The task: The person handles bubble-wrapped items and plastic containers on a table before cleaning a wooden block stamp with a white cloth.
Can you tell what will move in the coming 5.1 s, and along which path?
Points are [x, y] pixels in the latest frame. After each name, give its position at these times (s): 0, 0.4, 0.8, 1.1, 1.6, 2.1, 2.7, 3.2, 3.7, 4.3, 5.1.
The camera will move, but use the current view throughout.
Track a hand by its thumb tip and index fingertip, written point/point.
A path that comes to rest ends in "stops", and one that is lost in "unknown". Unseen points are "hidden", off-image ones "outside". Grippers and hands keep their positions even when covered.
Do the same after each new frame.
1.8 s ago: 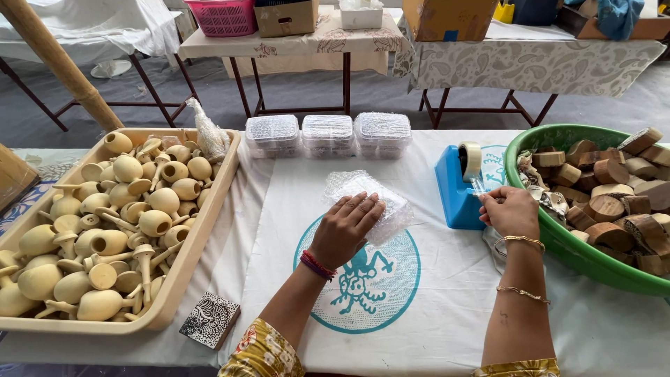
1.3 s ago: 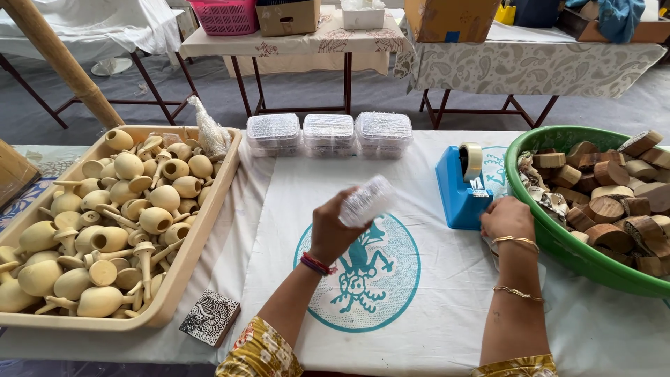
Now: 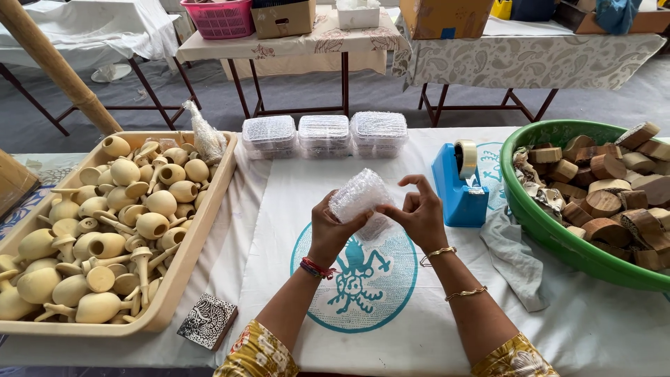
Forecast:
bubble-wrapped plastic container: [362, 201] [363, 201] [374, 202] [372, 214] [359, 183] [354, 198] [366, 205] [363, 208] [367, 209] [363, 199] [370, 203]
left hand: [368, 216]/[358, 192] [364, 215]/[354, 189] [338, 205]/[333, 169] [373, 233]/[365, 200] [345, 201]/[344, 182] [359, 213]/[346, 181] [338, 200]/[326, 165] [336, 204]/[331, 199] [351, 213]/[355, 204] [359, 218]/[347, 180] [351, 205]/[354, 181]
right hand: [379, 207]/[400, 186] [378, 233]/[378, 192] [385, 222]/[389, 191] [380, 227]/[379, 193] [370, 233]/[378, 187] [372, 241]/[375, 204] [366, 238]/[368, 206] [366, 240]/[368, 209] [366, 239]/[369, 209] [367, 240]/[368, 205] [380, 209]/[377, 188]

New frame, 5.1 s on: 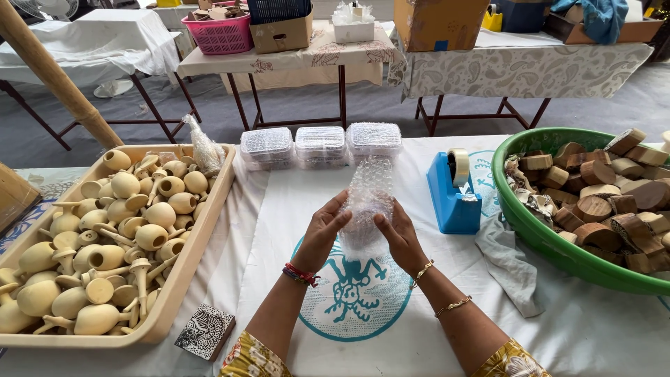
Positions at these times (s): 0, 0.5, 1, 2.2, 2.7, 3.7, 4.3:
left hand: [348, 213]/[351, 190] [346, 214]/[357, 213] [355, 215]/[361, 218] [354, 216]/[360, 219] [361, 223]/[364, 210] [364, 217]/[365, 199] [367, 215]/[368, 200]
right hand: [377, 217]/[373, 196] [365, 228]/[372, 206] [369, 224]/[374, 218] [372, 219]/[378, 218] [371, 224]/[376, 208] [375, 217]/[378, 210] [362, 227]/[367, 211]

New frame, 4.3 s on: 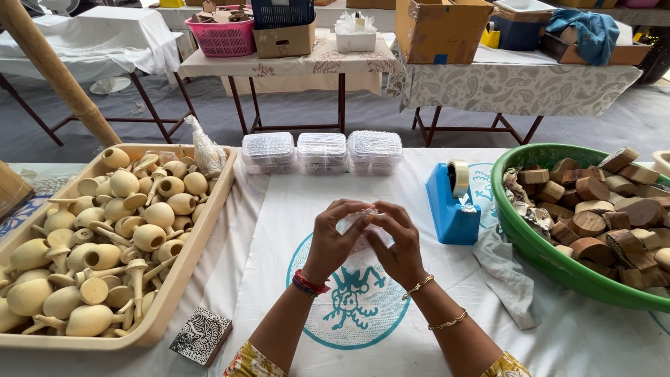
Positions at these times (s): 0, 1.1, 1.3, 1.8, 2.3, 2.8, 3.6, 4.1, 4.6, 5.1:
bubble-wrapped plastic container: [360, 226] [376, 236] [370, 229] [368, 238] [371, 233] [367, 235] [366, 234] [365, 237] [364, 232] [360, 217]
left hand: [369, 221]/[371, 206] [377, 238]/[383, 222] [373, 233]/[361, 192] [363, 225]/[369, 211] [358, 223]/[368, 223] [346, 214]/[335, 187] [365, 234]/[364, 213] [362, 230]/[364, 218] [376, 244]/[366, 215] [368, 228]/[369, 209]
right hand: [364, 233]/[368, 217] [373, 235]/[369, 218] [375, 235]/[371, 223] [379, 224]/[374, 212] [391, 217]/[384, 211] [374, 232]/[369, 205] [368, 239]/[367, 207] [368, 245]/[365, 213] [370, 245]/[368, 199] [464, 197]/[484, 191]

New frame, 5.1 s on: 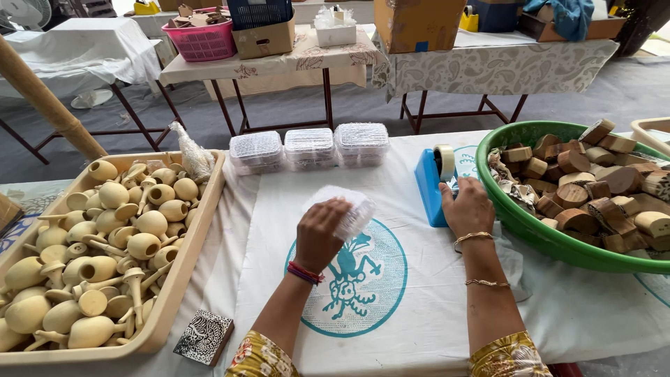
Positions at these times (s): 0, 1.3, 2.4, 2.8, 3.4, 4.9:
bubble-wrapped plastic container: [341, 212] [343, 208] [329, 204] [326, 205] [340, 210] [347, 215]
strip of clear tape: hidden [453, 180] [453, 190] [452, 198] [348, 209] hidden
left hand: [351, 222]/[349, 203] [356, 220]/[335, 196] [342, 212]/[321, 192] [338, 210]/[315, 189] [348, 213]/[330, 193] [351, 219]/[337, 201]
right hand: [442, 183]/[462, 176] [457, 175]/[459, 180] [458, 195]/[460, 199] [451, 204]/[452, 209] [353, 209]/[350, 210] [352, 217]/[371, 220]

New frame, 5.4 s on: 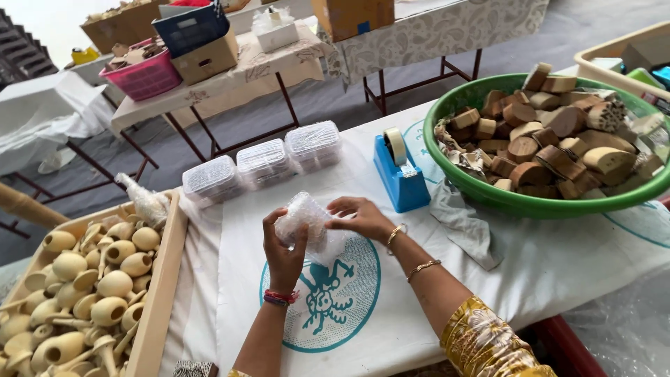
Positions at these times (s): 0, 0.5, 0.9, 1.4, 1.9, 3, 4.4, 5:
bubble-wrapped plastic container: [309, 225] [289, 218] [322, 212] [327, 227] [311, 221] [297, 215] [306, 208] [296, 215]
strip of clear tape: hidden hidden hidden hidden hidden hidden [413, 170] [357, 200]
left hand: [307, 228]/[287, 211] [264, 219]/[249, 211] [321, 246]/[291, 206] [319, 244]/[321, 215] [311, 229]/[303, 209] [309, 226]/[286, 205] [318, 224]/[291, 197] [299, 220]/[279, 206]
right hand: [327, 224]/[331, 210] [341, 198]/[325, 201] [343, 189]/[340, 168] [325, 246]/[313, 182] [326, 233]/[332, 169] [415, 165]/[424, 166] [416, 175]/[419, 177] [367, 194]/[366, 192]

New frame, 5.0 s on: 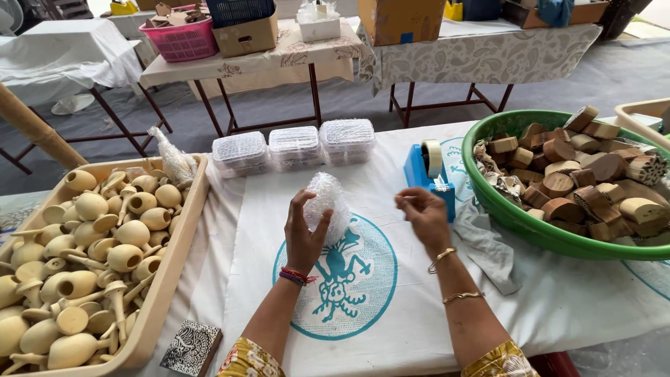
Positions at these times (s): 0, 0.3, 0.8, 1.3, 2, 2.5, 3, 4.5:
bubble-wrapped plastic container: [327, 205] [332, 204] [330, 203] [330, 201] [325, 204] [347, 195] [339, 220] [348, 226]
strip of clear tape: [387, 202] [354, 212] [337, 210] hidden hidden hidden hidden hidden
left hand: [329, 211]/[312, 193] [324, 206]/[316, 193] [329, 210]/[317, 194] [330, 210]/[318, 195] [335, 216]/[305, 185] [317, 209]/[280, 183] [311, 205]/[311, 200] [346, 258]/[321, 203]
right hand: [397, 199]/[396, 197] [362, 218]/[358, 210] [340, 215]/[338, 212] [335, 213]/[350, 213] [341, 211]/[344, 217] [370, 198]/[369, 189] [365, 195]/[359, 196] [365, 265]/[358, 203]

